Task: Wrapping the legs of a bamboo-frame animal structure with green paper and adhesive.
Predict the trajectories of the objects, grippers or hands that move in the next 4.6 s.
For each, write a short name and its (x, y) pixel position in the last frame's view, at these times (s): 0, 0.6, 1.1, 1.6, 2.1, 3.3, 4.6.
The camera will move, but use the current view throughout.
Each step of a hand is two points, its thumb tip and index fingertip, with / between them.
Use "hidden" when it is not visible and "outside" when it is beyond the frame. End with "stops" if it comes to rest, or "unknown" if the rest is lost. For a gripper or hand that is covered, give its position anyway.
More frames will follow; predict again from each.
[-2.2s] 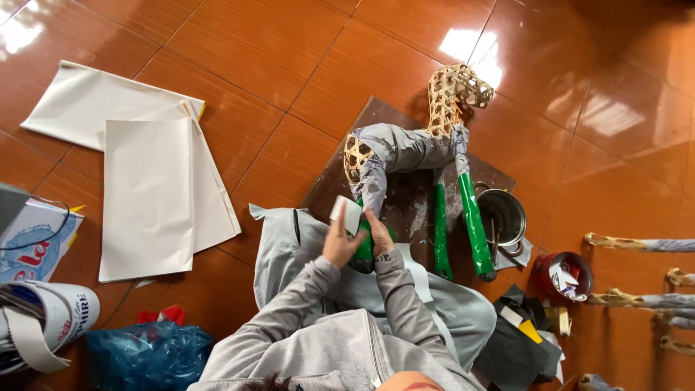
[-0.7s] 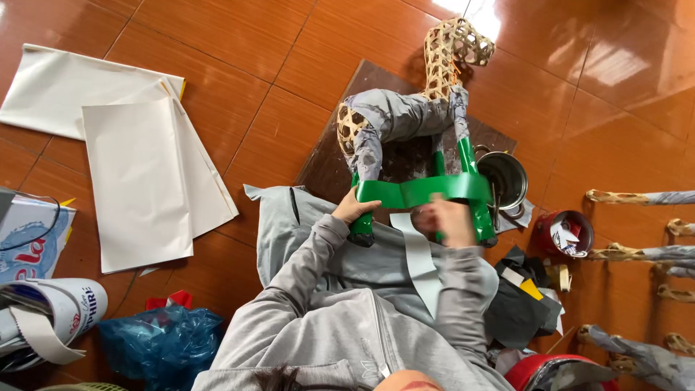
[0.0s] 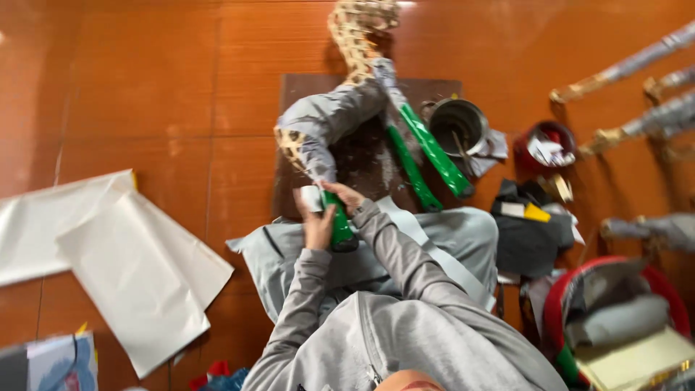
green paper strip with white back: (313, 199) (337, 152) (354, 171) (359, 172) (363, 175) (302, 170) (303, 174)
left hand: (332, 204)/(297, 188) (341, 181)/(305, 156) (323, 195)/(329, 193) (332, 199)/(330, 195) (347, 198)/(337, 194) (306, 174)/(307, 176) (297, 173)/(295, 161)
right hand: (321, 182)/(312, 186) (339, 177)/(335, 185) (356, 169)/(355, 165) (387, 151)/(391, 158) (398, 149)/(400, 146) (417, 137)/(417, 134) (439, 147)/(431, 146)

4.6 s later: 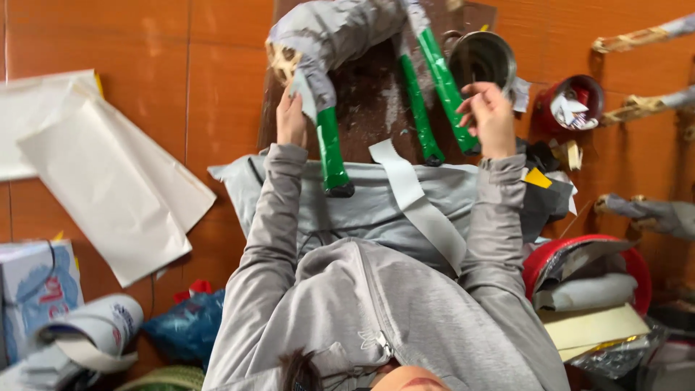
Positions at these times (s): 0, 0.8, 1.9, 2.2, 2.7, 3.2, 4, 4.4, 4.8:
bamboo animal frame with green legs: (353, 30) (353, 30) (346, 29) (346, 24) (349, 27) (354, 34) (343, 22) (331, 45) (257, 73)
green paper strip with white back: (305, 96) (309, 99) (319, 84) (323, 81) (325, 85) (322, 79) hidden hidden hidden
left hand: (298, 93)/(297, 77) (309, 115)/(302, 84) (279, 84)/(290, 66) (324, 100)/(329, 84) (318, 85)/(321, 71) (333, 107)/(342, 112) (330, 135)/(319, 123) (323, 140)/(314, 130) (244, 144)/(218, 108)
right hand: (472, 97)/(462, 93) (367, 140)/(361, 131) (322, 102)/(348, 74) (338, 91)/(334, 85) (343, 85)/(330, 99) (304, 74)/(336, 44) (326, 106)/(325, 81) (333, 87)/(327, 64) (335, 107)/(303, 81)

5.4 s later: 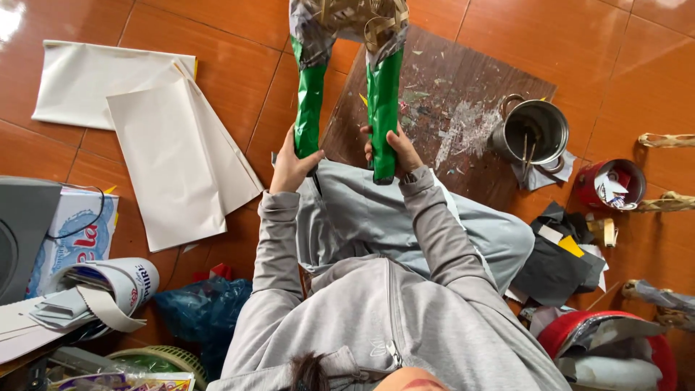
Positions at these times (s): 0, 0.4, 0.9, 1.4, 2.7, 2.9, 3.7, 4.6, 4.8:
bamboo animal frame with green legs: (347, 33) (342, 86) (378, 103) stops
green paper strip with white back: hidden hidden hidden hidden (464, 238) (487, 234) (424, 214) (418, 148) (423, 146)
green paper strip with white back: (451, 206) (451, 206) (451, 206) (451, 206) (473, 187) (468, 187) (482, 178) (461, 120) (471, 123)
left hand: (323, 152)/(301, 120) (271, 169)/(296, 164) (380, 220)/(381, 217) (450, 240)/(468, 224) (437, 233)/(433, 227) (424, 215)/(424, 215) (427, 202)/(429, 192) (402, 160)/(400, 150) (393, 167)/(387, 158)
right hand: (391, 132)/(376, 115) (372, 190)/(359, 190) (416, 235)/(416, 233) (499, 242)/(499, 238) (453, 224)/(451, 229) (462, 218)/(464, 223) (348, 272)/(345, 268) (462, 134)/(459, 142) (410, 204)/(412, 194)

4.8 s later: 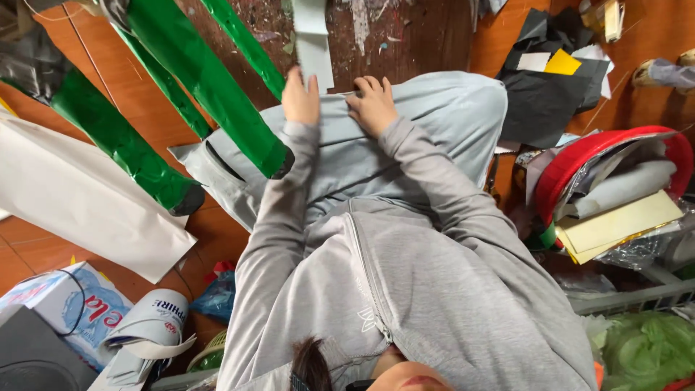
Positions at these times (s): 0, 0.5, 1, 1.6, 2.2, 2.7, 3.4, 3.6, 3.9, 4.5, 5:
green paper strip with white back: (314, 49) (314, 49) (314, 49) (314, 49) (310, 28) (305, 7) (302, 24) (300, 22) (294, 18) (297, 31) (305, 52)
wooden glue stick: hidden hidden hidden outside outside outside outside outside (340, 15) (328, 35) (360, 119)
left hand: (313, 75)/(301, 67) (349, 125)/(338, 116) (336, 118)/(326, 119) (336, 122)/(332, 122) (328, 77)/(314, 70) (332, 83)/(317, 83) (338, 98)/(334, 75) (333, 84)/(328, 85) (339, 96)/(317, 78) (336, 97)/(335, 93) (322, 82)/(331, 78)
right hand: (348, 114)/(346, 100) (352, 123)/(361, 118) (370, 106)/(387, 95) (371, 112)/(385, 101) outside outside (429, 20)/(432, 4) (437, 16)/(427, 12) (364, 45)/(357, 25) (357, 72)/(344, 46) (387, 151)/(379, 136)

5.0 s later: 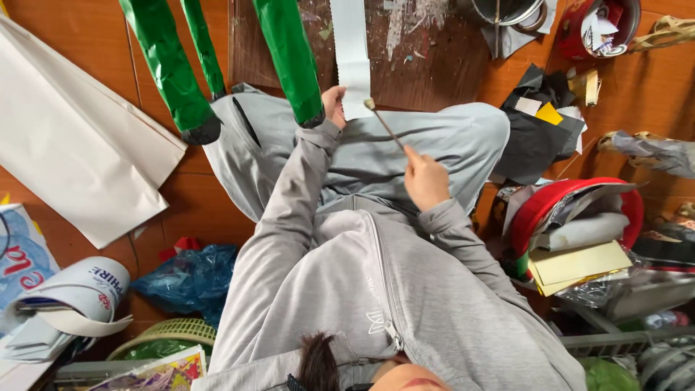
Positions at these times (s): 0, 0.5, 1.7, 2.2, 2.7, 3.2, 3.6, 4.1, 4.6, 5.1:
bamboo animal frame with green legs: (217, 38) (217, 38) (217, 38) (217, 38) (217, 38) (217, 38) (217, 38) (217, 38) (217, 38) outside
green paper strip with white back: (351, 52) (354, 48) (352, 92) (363, 108) (370, 116) (248, 196) (242, 23) outside outside outside
wooden glue stick: (388, 128) (379, 136) (375, 40) (499, 24) (505, 33) stops
left hand: (342, 85)/(351, 84) (345, 77)/(365, 72) (344, 128)/(364, 125) (355, 125)/(366, 122) (343, 108)/(382, 71) (192, 189)/(192, 181) (179, 42)/(177, 37) outside outside outside
right hand: (405, 164)/(401, 149) (401, 173)/(398, 157) (392, 82)/(383, 57) (507, 28)/(499, 23) (394, 148)/(395, 124) (327, 201)/(314, 190) (258, 2)/(257, 12) outside outside outside

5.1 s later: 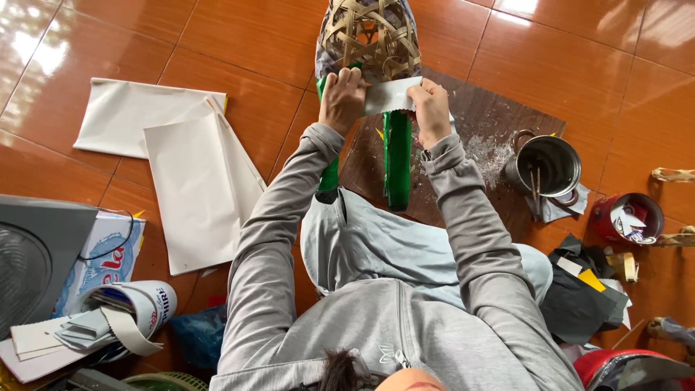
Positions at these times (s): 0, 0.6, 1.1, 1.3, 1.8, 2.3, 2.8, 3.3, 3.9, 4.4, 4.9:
bamboo animal frame with green legs: (369, 49) (378, 42) (390, 42) (388, 43) (385, 51) (384, 50) (387, 60) (370, 81) (382, 115) stops
green paper strip with white back: (386, 96) (349, 69) (351, 71) (346, 69) (347, 81) (348, 86) (347, 84) hidden hidden hidden hidden
green paper strip with white back: (430, 141) (430, 141) (430, 141) (430, 141) (430, 141) (430, 141) (430, 141) (430, 141) (457, 156) (455, 156) (426, 172)
left hand: (360, 87)/(358, 82) (349, 81)/(347, 69) (332, 56)/(335, 55) (328, 54)/(332, 51) (331, 47)/(333, 50) (334, 56)/(336, 56) (330, 110)/(320, 98) (322, 185)/(313, 164) (371, 236)/(378, 231) (421, 232)/(425, 234) (411, 221)/(414, 219)
right hand: (411, 89)/(402, 90) (351, 56)/(352, 66) (368, 85)/(375, 60) (365, 78)/(369, 70) (363, 81)/(359, 82) (361, 86)/(358, 83) (363, 79)/(366, 84) (418, 144)/(419, 132) (464, 202)/(466, 204) (465, 207)/(472, 194) (426, 232)/(430, 230)

